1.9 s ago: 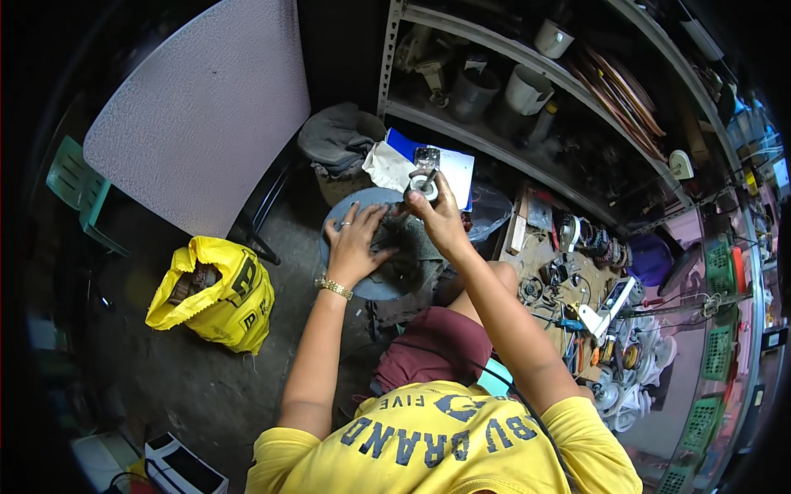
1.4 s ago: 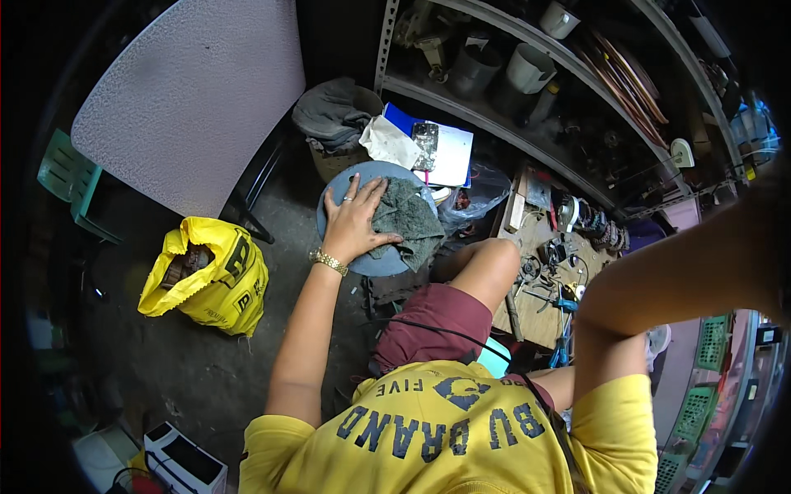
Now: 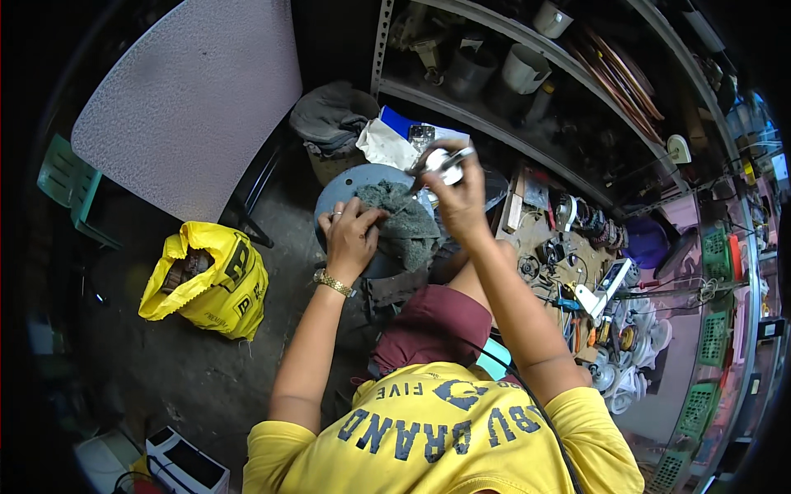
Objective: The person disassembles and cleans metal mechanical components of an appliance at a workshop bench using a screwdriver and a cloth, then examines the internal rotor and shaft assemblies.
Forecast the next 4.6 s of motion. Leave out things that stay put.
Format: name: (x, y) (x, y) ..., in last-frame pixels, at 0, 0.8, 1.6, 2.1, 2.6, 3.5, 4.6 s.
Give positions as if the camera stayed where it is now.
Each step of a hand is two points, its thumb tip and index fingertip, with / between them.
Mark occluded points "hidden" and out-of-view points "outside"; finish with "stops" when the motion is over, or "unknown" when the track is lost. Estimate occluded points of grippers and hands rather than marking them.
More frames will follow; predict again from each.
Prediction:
metal rotor with shaft: (442, 168) (431, 215) (413, 171) (421, 184) (730, 146) (452, 213) (426, 186)
grey-green cloth: (400, 222) (373, 210) (413, 224) (404, 223) (404, 227) (396, 223) (396, 223)
left hand: (378, 231)/(380, 219) (381, 246)/(370, 209) (401, 212)/(400, 194) (394, 243)/(387, 195) (399, 248)/(385, 194) (444, 231)/(449, 198) (389, 242)/(389, 192)
right hand: (415, 177)/(428, 153) (390, 203)/(399, 198) (400, 176)/(414, 148) (404, 190)/(414, 167) (462, 172)/(479, 143) (611, 179)/(555, 137) (410, 190)/(425, 167)

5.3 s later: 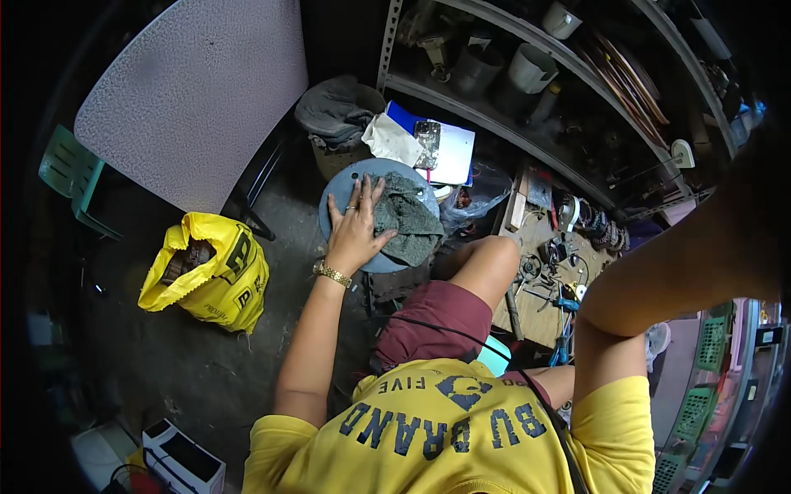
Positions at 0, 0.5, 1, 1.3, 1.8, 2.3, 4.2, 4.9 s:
metal rotor with shaft: (423, 182) (418, 182) (411, 184) (407, 186) (459, 205) (485, 220) (542, 284) (538, 279)
claw hammer: (513, 315) (513, 315) (513, 315) (513, 315) (513, 315) (513, 315) (687, 328) (562, 316)
left hand: (391, 235)/(370, 179) (385, 239)/(364, 180) (391, 238)/(365, 179) (391, 232)/(369, 171) (460, 231)/(457, 185) (477, 243)/(492, 201) (544, 300)/(548, 286) (544, 292)/(547, 276)
right hand: (514, 141)/(544, 98) (397, 192)/(407, 170) (542, 131)/(583, 87) (385, 204)/(399, 174) (638, 192)/(568, 131) (622, 200)/(560, 157) (656, 336)/(654, 326) (560, 322)/(562, 319)

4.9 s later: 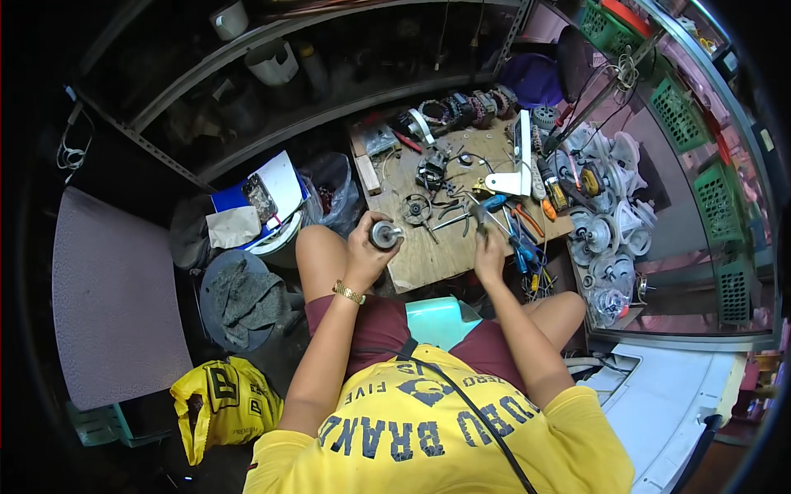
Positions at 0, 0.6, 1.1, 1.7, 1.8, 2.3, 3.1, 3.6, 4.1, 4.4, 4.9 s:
metal rotor with shaft: (384, 235) (412, 246) (425, 250) (485, 242) (509, 242) (517, 247) (434, 241) stops
grey-green cloth: (250, 301) (250, 301) (250, 301) (250, 301) (250, 301) (405, 243) (427, 252) (433, 248) stops
claw hammer: (483, 226) (474, 242) stops
left hand: (404, 239)/(391, 224) (414, 250)/(413, 234) (424, 254)/(427, 237) (364, 262)/(355, 227) (293, 273)/(270, 250) (390, 241)/(376, 227) (412, 268)/(410, 245) (415, 182)/(412, 184) (375, 219)/(375, 207) (322, 250)/(318, 238) (332, 364)/(331, 365)
right hand: (479, 236)/(483, 230) (512, 220)/(487, 202) (521, 220)/(483, 195) (479, 242)/(467, 233) (503, 241)/(490, 235) (518, 244)/(514, 245) (428, 247)/(441, 235) (431, 246)/(443, 229) (450, 231)/(453, 210) (465, 222)/(466, 206) (514, 227)/(516, 214)

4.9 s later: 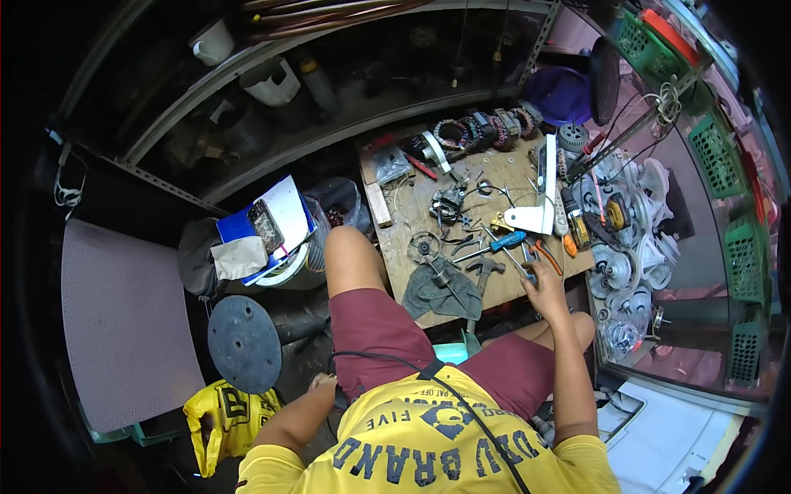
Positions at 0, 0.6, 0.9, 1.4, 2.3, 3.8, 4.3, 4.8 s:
white round motor cover: (435, 152) (435, 152) (435, 152) (435, 152) (435, 152) (494, 116) stops
clear plastic packet with red label: (391, 165) (391, 165) (391, 165) (391, 165) (391, 165) (397, 190) (405, 203) (405, 203)
left hand: (337, 397)/(336, 397) (332, 394)/(330, 391) (317, 332)/(312, 333) (331, 307)/(326, 299) (323, 306)/(318, 298) (410, 221)/(409, 206) (394, 185)/(383, 164) (403, 186)/(395, 166)
right hand: (524, 281)/(527, 267) (594, 351)/(595, 348) (524, 429)/(529, 425) (571, 322)/(570, 319) (437, 423)/(439, 409) (496, 124)/(509, 123) (437, 145)/(451, 133) (423, 149)/(437, 140)

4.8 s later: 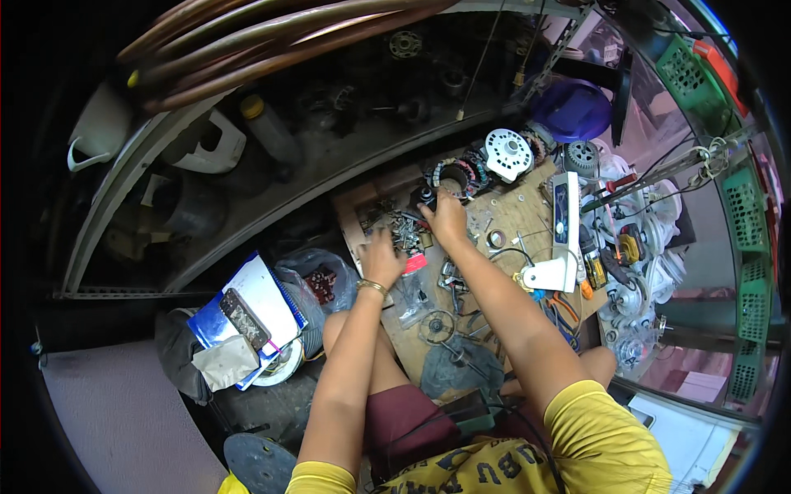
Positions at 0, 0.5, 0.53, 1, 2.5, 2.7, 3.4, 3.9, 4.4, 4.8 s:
metal rotor with shaft: (460, 358) (460, 358) (460, 358) (460, 358) (467, 360) (466, 373) (482, 382) (406, 317) (381, 285) (370, 287)
small brass bushing: hidden hidden hidden (421, 257) (520, 383) (512, 391) (493, 390) (414, 325) (387, 293) (375, 297)
left hand: (400, 255)/(385, 229) (370, 207)/(370, 197) (365, 205)/(364, 194) (420, 271)/(415, 262) (463, 369)/(456, 345) (461, 381)/(454, 356) (475, 389)/(469, 362) (393, 319)/(402, 308) (363, 284)/(365, 270) (359, 278)/(361, 269)
right hand: (421, 207)/(437, 193) (426, 209)/(441, 193) (422, 210)/(438, 192) (423, 265)/(421, 254) (527, 388)/(524, 377) (515, 395)/(514, 385) (497, 395)/(501, 388) (492, 322)/(491, 311) (384, 205)/(388, 202) (379, 209)/(383, 203)

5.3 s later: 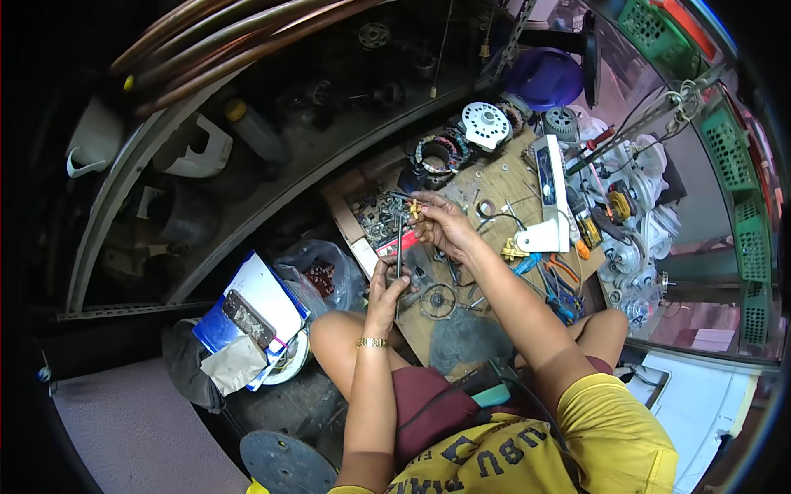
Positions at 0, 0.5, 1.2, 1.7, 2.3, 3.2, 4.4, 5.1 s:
metal rotor with shaft: (398, 274) (422, 286) (426, 297) (389, 281) (349, 274) (382, 283) (487, 351) (486, 340)
small brass bushing: hidden hidden hidden hidden (360, 279) (388, 286) hidden (492, 346)
small brass bushing: (414, 209) (452, 233) (452, 255) (389, 278) (340, 269) hidden (473, 346) hidden
left hand: (407, 278)/(402, 262) (433, 296)/(429, 278) (444, 309)/(424, 266) (402, 287)/(376, 257) (349, 262)/(340, 261) (364, 274)/(374, 275) (484, 350)/(472, 335) (470, 335)/(484, 329)
right hand: (424, 208)/(412, 197) (457, 228)/(451, 225) (454, 254)/(452, 255) (411, 266)/(407, 261) (371, 183)/(372, 184) (429, 294)/(425, 288) (510, 360)/(508, 353) (557, 331)/(539, 329)

